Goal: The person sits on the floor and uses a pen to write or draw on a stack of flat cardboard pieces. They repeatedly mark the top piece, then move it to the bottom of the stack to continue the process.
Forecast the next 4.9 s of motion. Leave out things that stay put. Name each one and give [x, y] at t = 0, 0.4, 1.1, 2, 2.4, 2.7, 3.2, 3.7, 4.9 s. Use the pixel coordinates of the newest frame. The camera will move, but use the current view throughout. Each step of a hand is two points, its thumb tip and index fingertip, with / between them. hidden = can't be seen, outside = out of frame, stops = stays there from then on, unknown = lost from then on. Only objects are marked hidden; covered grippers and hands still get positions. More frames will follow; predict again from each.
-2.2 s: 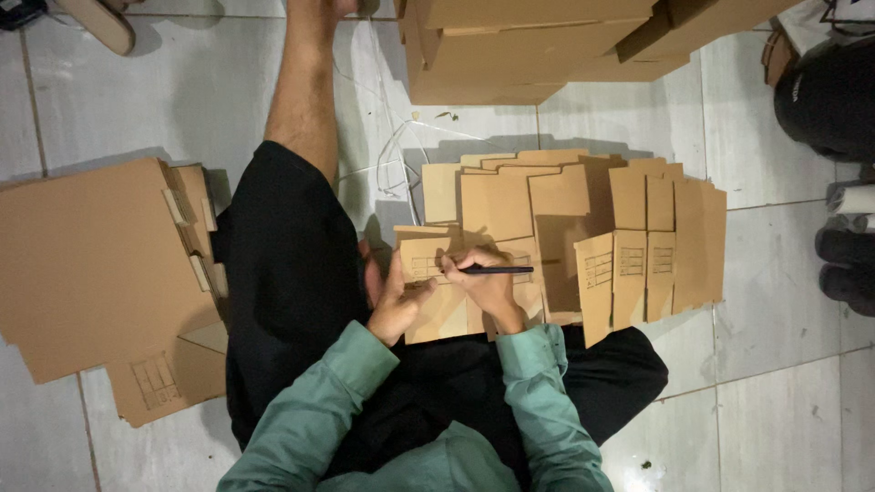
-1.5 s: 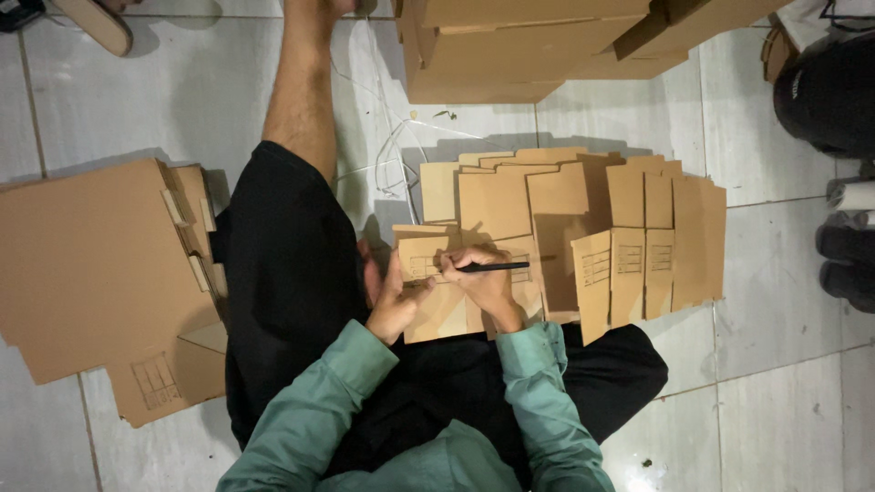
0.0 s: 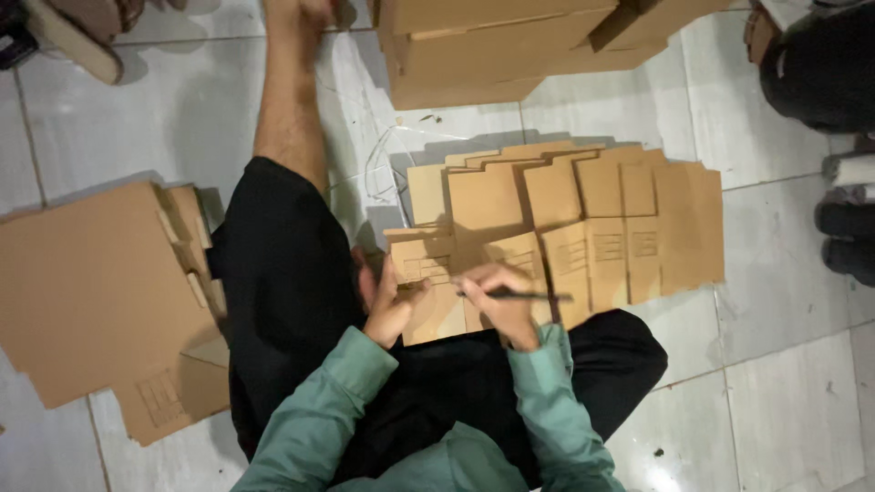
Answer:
black pen: [509, 294] [717, 289] [590, 300] [601, 217] [613, 227] [625, 237] hidden hidden [468, 269]
small bunch of flat cardboard pieces: [615, 235] [602, 228] [573, 240] [522, 212] [654, 259] [560, 240] [465, 241] [85, 237] [31, 287]
stack of flat brown cardboard pieces: [481, 239] [474, 248] [497, 181] [497, 181] [497, 181] [497, 181] [497, 181] [497, 181] [494, 194]
left hand: [426, 286]/[407, 247] [423, 283]/[400, 246] [476, 265]/[441, 222] outside outside outside outside [118, 375]/[96, 378] [165, 278]/[102, 247]
right hand: [466, 284]/[482, 294] [721, 272]/[698, 278] [578, 306]/[593, 291] [595, 205]/[604, 202] [704, 245]/[724, 212] [614, 210]/[630, 177] [435, 197]/[434, 157] [289, 290]/[267, 265] [444, 243]/[439, 224]

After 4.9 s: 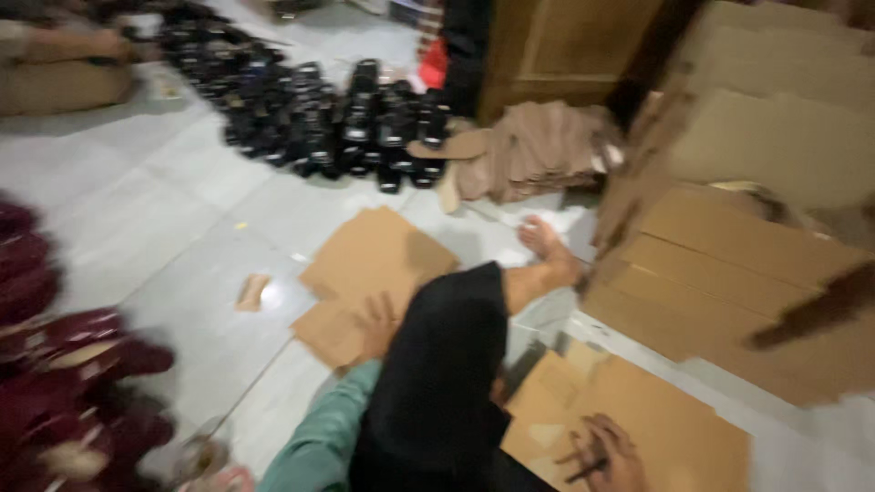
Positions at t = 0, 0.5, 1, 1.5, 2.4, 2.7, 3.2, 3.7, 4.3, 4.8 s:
black pen: [588, 471] outside outside outside outside outside outside outside outside outside
small bunch of flat cardboard pieces: [372, 280] [329, 249] [399, 266] stops
stack of flat brown cardboard pieces: [643, 426] [667, 475] outside outside outside outside outside outside outside outside
left hand: [391, 324]/[391, 287] [359, 284]/[348, 260] outside/[591, 433] outside/[599, 441] [593, 470]/[591, 456] [599, 455]/[611, 459] outside [619, 419]/[623, 419] [592, 226]/[573, 234] [595, 223]/[576, 232]
right hand: [580, 437]/[586, 418] outside outside outside outside outside outside outside outside outside

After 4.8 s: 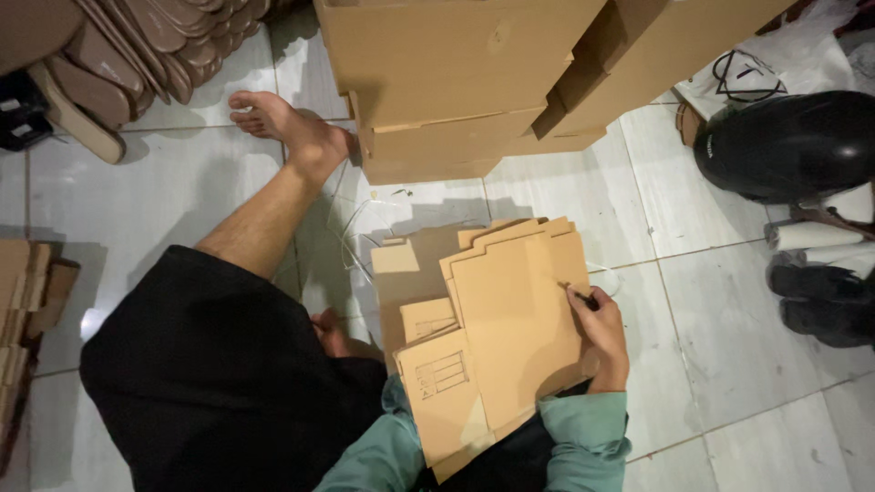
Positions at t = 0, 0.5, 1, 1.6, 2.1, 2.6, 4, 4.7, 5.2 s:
black pen: [585, 298] [673, 327] [713, 362] [733, 351] [605, 277] [630, 297] hidden [552, 296] [561, 321]
stack of flat brown cardboard pieces: [509, 335] [573, 322] [606, 320] [617, 298] [521, 268] [598, 323] hidden hidden hidden
stack of flat cardboard pieces with pale undersides: [410, 271] [428, 274] [446, 292] [403, 278] [341, 287] [472, 293] [473, 286] [470, 285] [480, 280]
left hand: [229, 99]/[238, 116] [365, 273]/[331, 232] [412, 300]/[402, 294] [354, 279]/[352, 281] [343, 328]/[248, 255] [498, 350]/[479, 291] [371, 296]/[359, 287] [400, 335]/[350, 304] [408, 340]/[348, 300]
right hand: [567, 291]/[569, 296] [663, 315]/[679, 307] [685, 345]/[691, 335] [695, 323]/[696, 315] [589, 262]/[589, 249] [599, 275]/[595, 265] [533, 281]/[537, 275] [537, 288]/[549, 282] [543, 301]/[555, 281]

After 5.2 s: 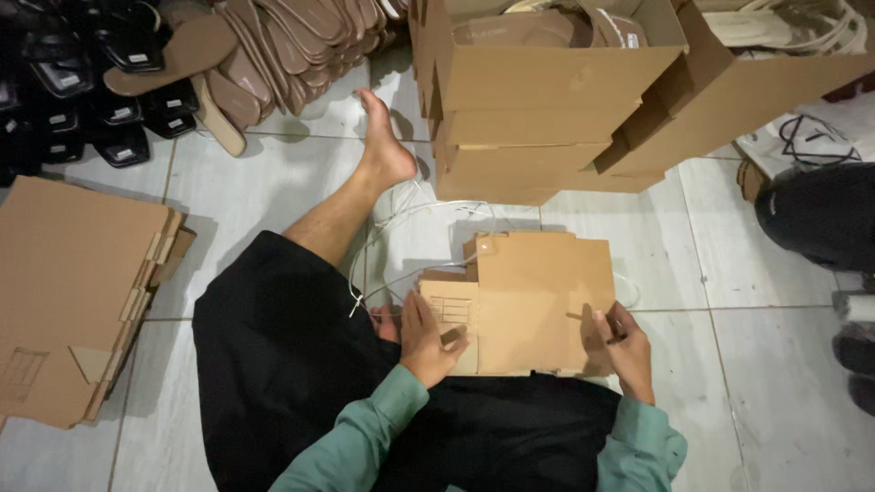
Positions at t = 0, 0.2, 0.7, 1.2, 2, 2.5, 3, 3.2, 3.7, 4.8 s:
black pen: [614, 338] [611, 349] [639, 361] [645, 354] [617, 363] [593, 361] [600, 346] [609, 347] [669, 389] [634, 387]
stack of flat cardboard pieces with pale undersides: [530, 305] [532, 310] [519, 311] [522, 317] [513, 305] [515, 294] [527, 297] [523, 301] [531, 286] [531, 284]
left hand: [468, 338]/[420, 295] [481, 354]/[419, 295] [492, 394]/[486, 313] [495, 397]/[496, 328] [492, 373]/[492, 317] [474, 310]/[494, 283] [492, 332]/[499, 302] [488, 337]/[495, 307] [517, 376]/[510, 315] [514, 368]/[519, 321]
right hand: [598, 316]/[609, 302] [598, 326]/[630, 300] [615, 326]/[600, 311] [624, 335]/[610, 314] [593, 351]/[587, 324] [581, 359]/[576, 322] [592, 335]/[613, 332] [608, 337]/[613, 332] [637, 343]/[621, 320] [608, 358]/[613, 331]

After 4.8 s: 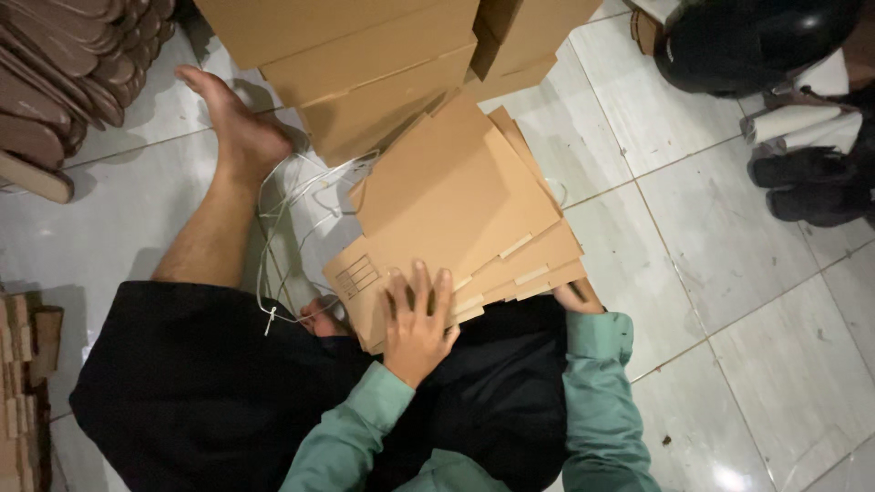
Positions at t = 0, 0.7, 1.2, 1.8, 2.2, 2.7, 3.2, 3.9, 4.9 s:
black pen: [577, 290] [581, 263] [584, 243] [571, 291] [515, 273] [522, 266] [544, 258] [601, 269] [597, 242]
stack of flat cardboard pieces with pale undersides: [448, 221] [440, 239] [434, 234] [442, 222] [438, 226] [439, 231] [436, 234] [437, 232] [446, 238]
left hand: [451, 318]/[441, 272] [430, 298]/[439, 265] [398, 288]/[405, 247] [424, 312]/[435, 268] [413, 294]/[420, 250] [419, 311]/[426, 263] [415, 314]/[422, 266] [432, 320]/[427, 273] [421, 325]/[428, 279]
right hand: [547, 269]/[546, 240] [534, 261]/[540, 245] [550, 232]/[534, 227] [539, 271]/[534, 255] [513, 281]/[519, 262] [528, 265]/[531, 247] [531, 257]/[539, 242] [559, 246]/[559, 212] [595, 224]/[587, 211]

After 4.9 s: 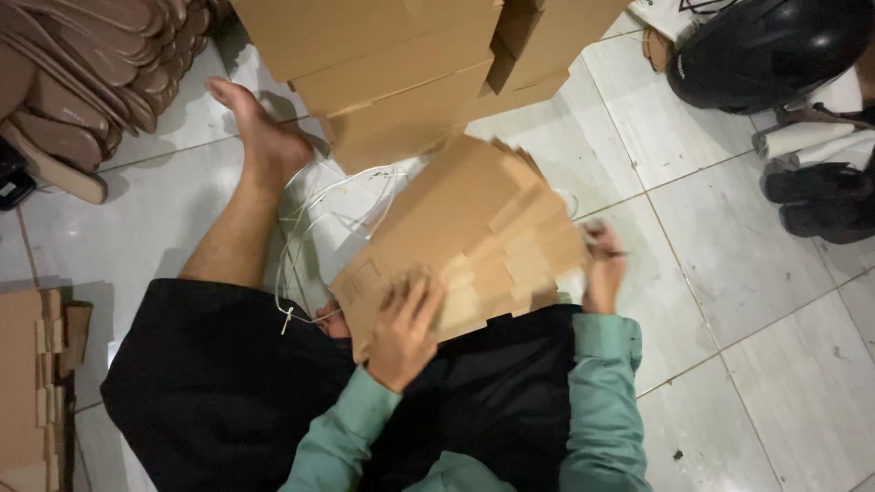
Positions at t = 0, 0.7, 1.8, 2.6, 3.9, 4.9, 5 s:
black pen: [607, 253] [528, 241] [546, 247] [576, 259] hidden [516, 254] [519, 250]
stack of flat cardboard pieces with pale undersides: [458, 243] [446, 254] [456, 253] [466, 249] [453, 233] [428, 232] [430, 229]
left hand: [431, 327]/[439, 282] [388, 305]/[350, 284] [391, 305]/[365, 289] [381, 314]/[385, 296] [430, 295]/[447, 257] [390, 275]/[388, 213] [393, 281]/[403, 223]
right hand: [606, 234]/[598, 222] [518, 243]/[527, 221] [531, 240]/[538, 248] [558, 245]/[567, 238] [533, 259]/[541, 236] [528, 260]/[530, 246] [531, 259]/[535, 244]

